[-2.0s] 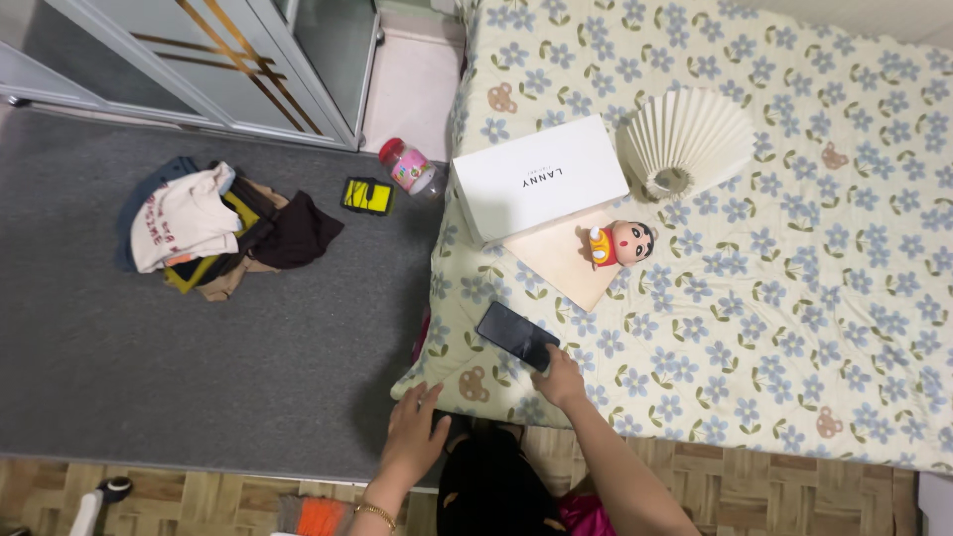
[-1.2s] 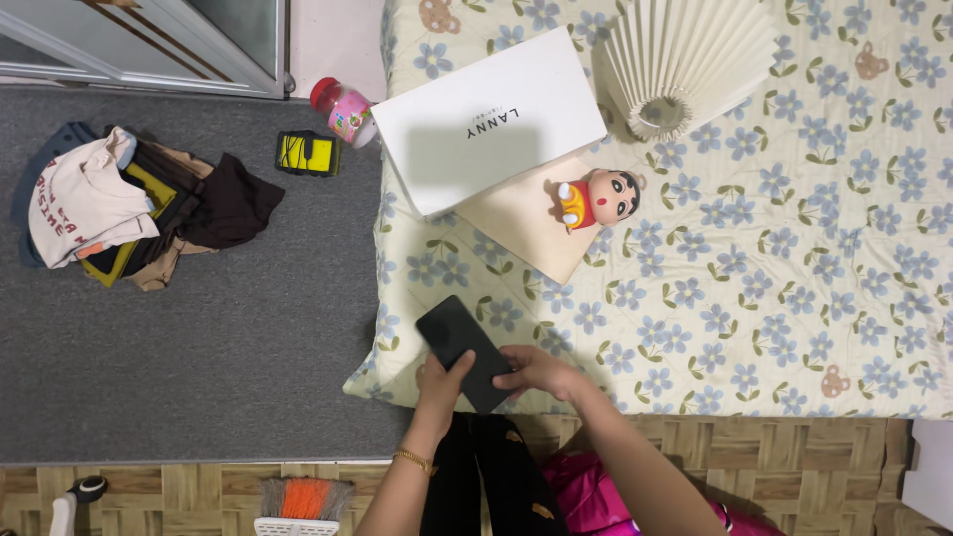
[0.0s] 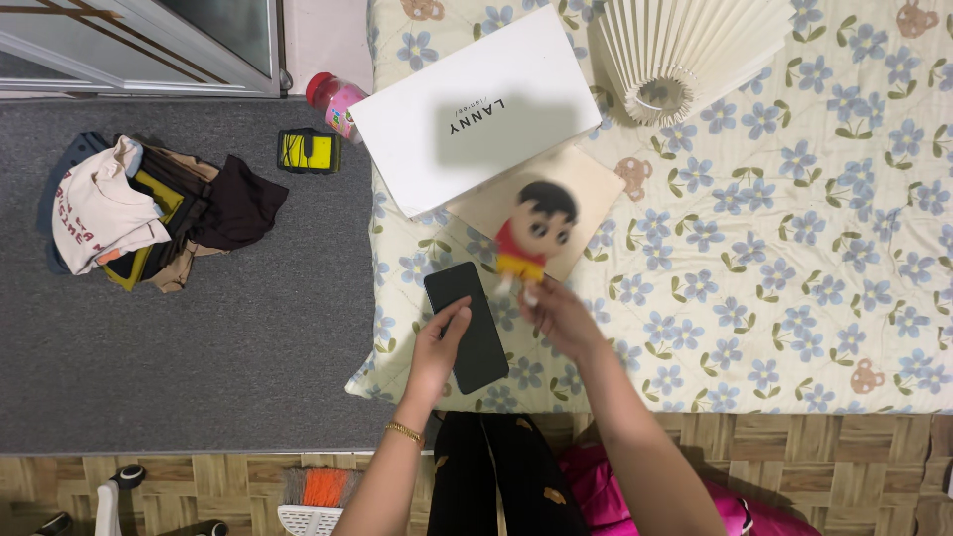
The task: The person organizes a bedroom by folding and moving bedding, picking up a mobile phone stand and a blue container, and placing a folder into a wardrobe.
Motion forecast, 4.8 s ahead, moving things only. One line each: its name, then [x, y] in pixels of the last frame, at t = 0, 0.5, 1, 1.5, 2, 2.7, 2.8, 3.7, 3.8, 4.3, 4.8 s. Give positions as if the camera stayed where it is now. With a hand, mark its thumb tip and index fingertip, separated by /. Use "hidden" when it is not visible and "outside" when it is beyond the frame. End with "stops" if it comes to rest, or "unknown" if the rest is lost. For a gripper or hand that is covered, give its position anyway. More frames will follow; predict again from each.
black smartphone: [466, 328] [456, 347] [234, 500] outside outside outside outside hidden hidden hidden hidden
Shin-chan toy figure: [533, 238] [494, 289] [342, 458] outside outside outside outside hidden hidden hidden outside
left hand: [466, 313]/[472, 303] [471, 324]/[473, 326] [307, 446]/[324, 418] outside outside outside outside outside unknown
right hand: [534, 287]/[526, 282] [499, 336]/[488, 321] [409, 454]/[399, 421] [219, 526]/[211, 495] outside outside outside outside outside outside outside

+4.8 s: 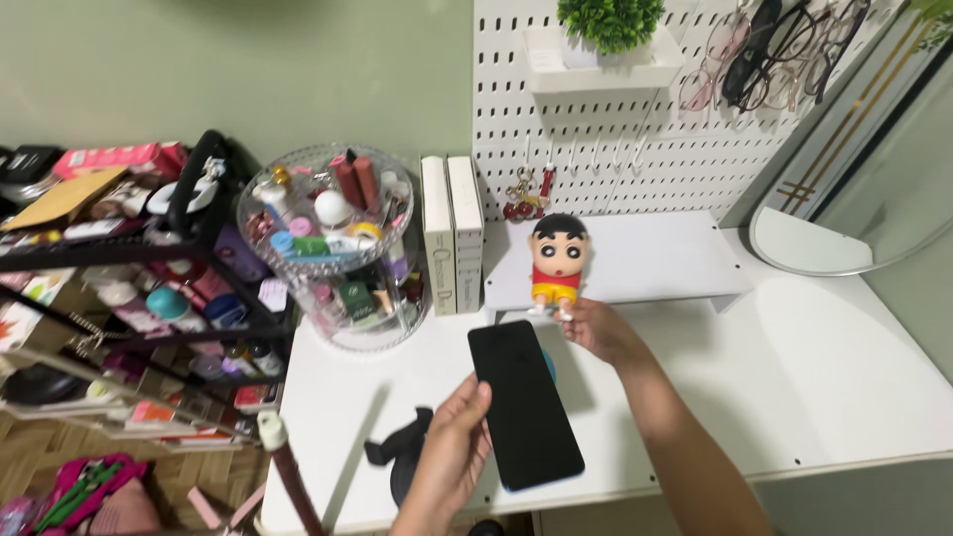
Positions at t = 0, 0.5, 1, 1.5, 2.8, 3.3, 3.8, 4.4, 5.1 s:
black smartphone: [526, 404] [458, 303] [455, 295] [454, 263] [531, 210] [508, 222] stops
Shin-chan toy figure: [557, 264] [508, 239] [504, 232] [485, 220] stops
blue plastic pitcher: [549, 368] [549, 368] [549, 368] [549, 368] [549, 368] [549, 368] [495, 362] [453, 325] [430, 302]
left hand: [482, 386]/[499, 368] [459, 363]/[472, 341] [457, 357]/[469, 338] [471, 327]/[481, 313] [526, 416]/[536, 411] [500, 427]/[507, 409] [436, 351]/[444, 340] [428, 354]/[413, 336] [428, 347]/[408, 332]
right hand: [564, 303]/[558, 306] [526, 279]/[523, 281] [522, 269]/[528, 278] [553, 299]/[532, 321] [573, 256]/[578, 251] [569, 261]/[577, 259] [516, 406]/[517, 391] [497, 347]/[490, 345] [480, 314]/[475, 309]

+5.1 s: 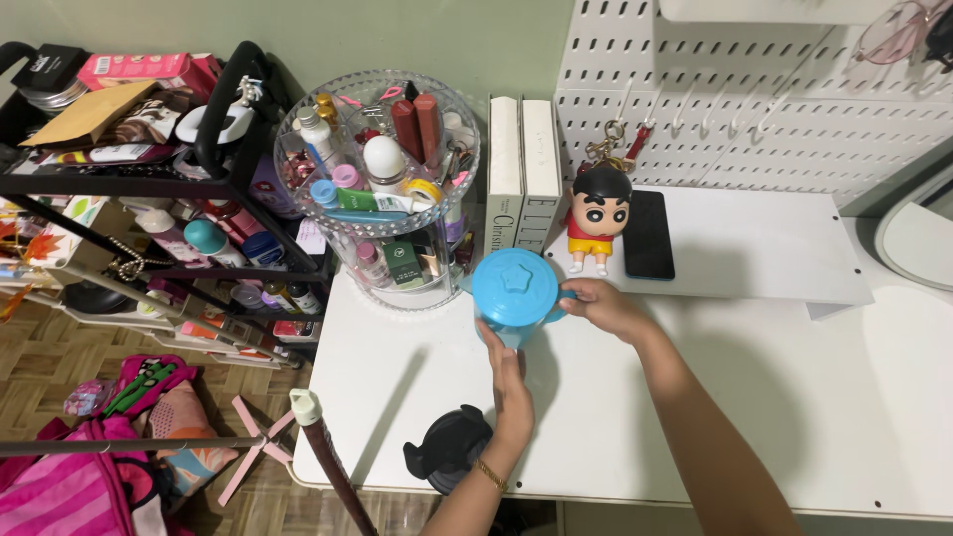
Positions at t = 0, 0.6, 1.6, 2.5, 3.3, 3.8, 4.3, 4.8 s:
blue plastic pitcher: [515, 296] [531, 319] stops
black phone stand: [450, 448] [463, 459] [487, 361] [475, 347] [488, 271] stops
left hand: [505, 346]/[482, 320] [457, 481]/[434, 456] [470, 376]/[481, 339] [471, 347]/[474, 351] outside outside outside outside
right hand: [561, 306]/[554, 297] [505, 467]/[507, 438] [473, 379]/[473, 366] [465, 360]/[477, 359] [488, 518]/[480, 509] outside outside outside

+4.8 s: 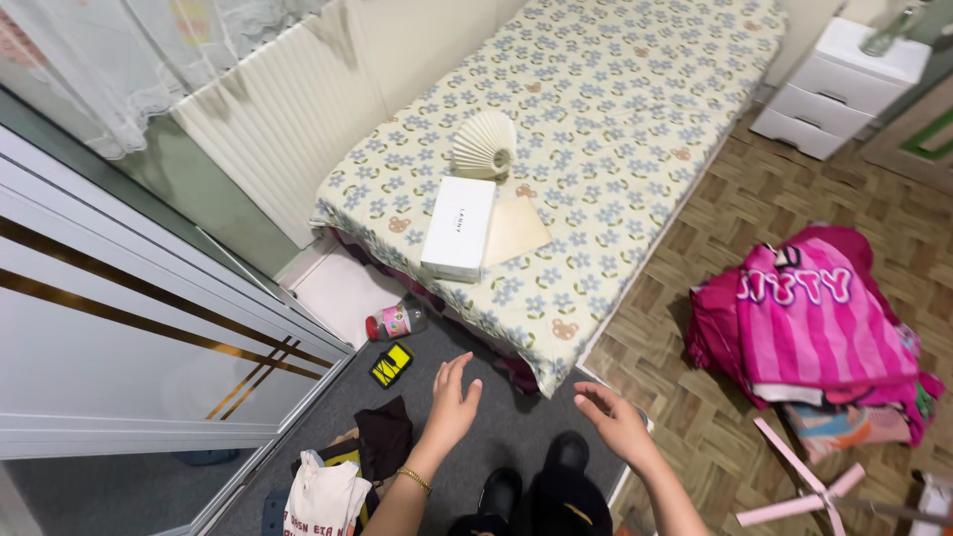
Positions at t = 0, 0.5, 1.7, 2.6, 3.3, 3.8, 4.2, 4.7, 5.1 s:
white LANNY box: [459, 226] [459, 226] [456, 221] [466, 226] [609, 381] [643, 476] [641, 509] outside outside
left hand: [477, 385]/[468, 357] [471, 323]/[456, 305] [431, 258]/[421, 257] [430, 278]/[432, 276] [534, 380]/[544, 371] [578, 424]/[594, 419] [597, 442]/[608, 442] outside outside
right hand: [580, 400]/[577, 388] [573, 302]/[568, 300] [476, 251]/[489, 266] [488, 275]/[501, 263] [582, 448]/[608, 446] [587, 519]/[599, 524] [570, 528]/outside outside outside

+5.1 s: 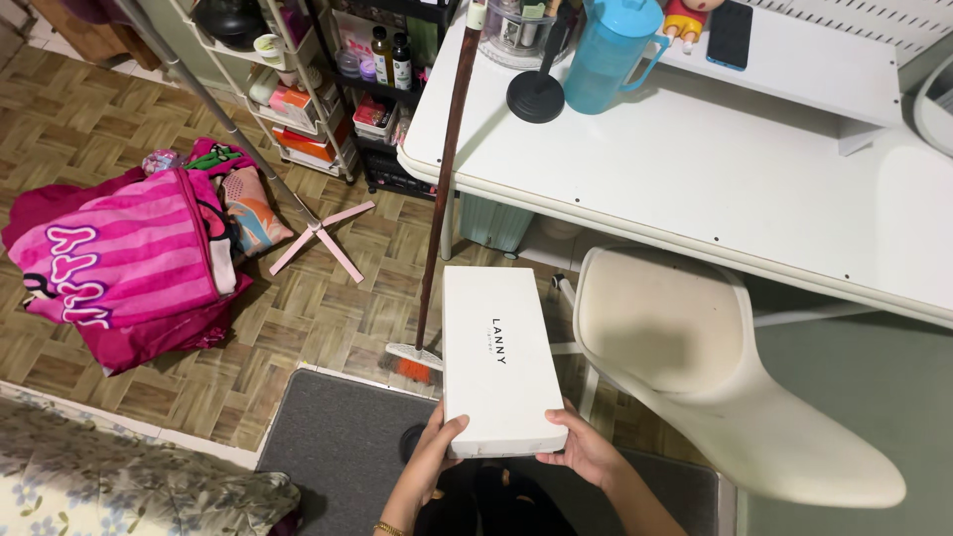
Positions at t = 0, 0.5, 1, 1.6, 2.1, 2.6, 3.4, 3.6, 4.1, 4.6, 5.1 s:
white LANNY box: [500, 357] [558, 291] [700, 243] [679, 312] [645, 335] hidden hidden hidden hidden hidden hidden
left hand: [462, 416]/[448, 396] [485, 327]/[481, 321] [537, 309]/[536, 299] [509, 369]/[503, 362] [420, 479]/[414, 467] outside outside outside outside outside outside
right hand: [549, 412]/[545, 395] [585, 353]/[570, 357] [690, 260]/[666, 263] [644, 324]/[632, 326] [507, 350]/[504, 329] outside outside outside outside outside outside

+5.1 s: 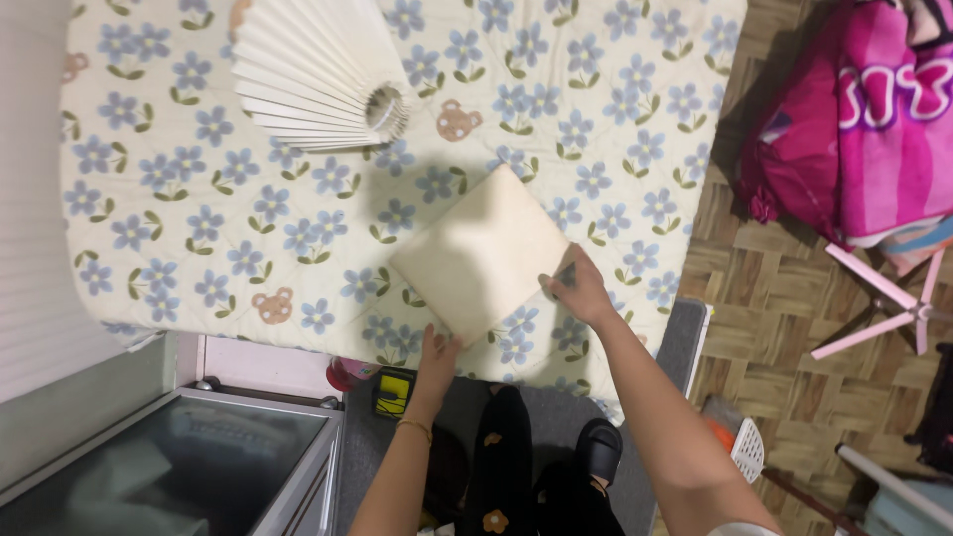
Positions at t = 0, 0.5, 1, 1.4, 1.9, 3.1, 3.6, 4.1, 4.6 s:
cream paper folder: [482, 255] [466, 241] [486, 239] [669, 443] outside outside outside outside outside
left hand: [456, 338]/[432, 326] [447, 327]/[435, 321] [483, 324]/[474, 303] [581, 497]/[577, 444] outside outside outside outside outside
right hand: [548, 280]/[570, 242] [572, 309]/[567, 302] [631, 374]/[622, 364] [798, 484]/[734, 449] outside outside outside outside outside

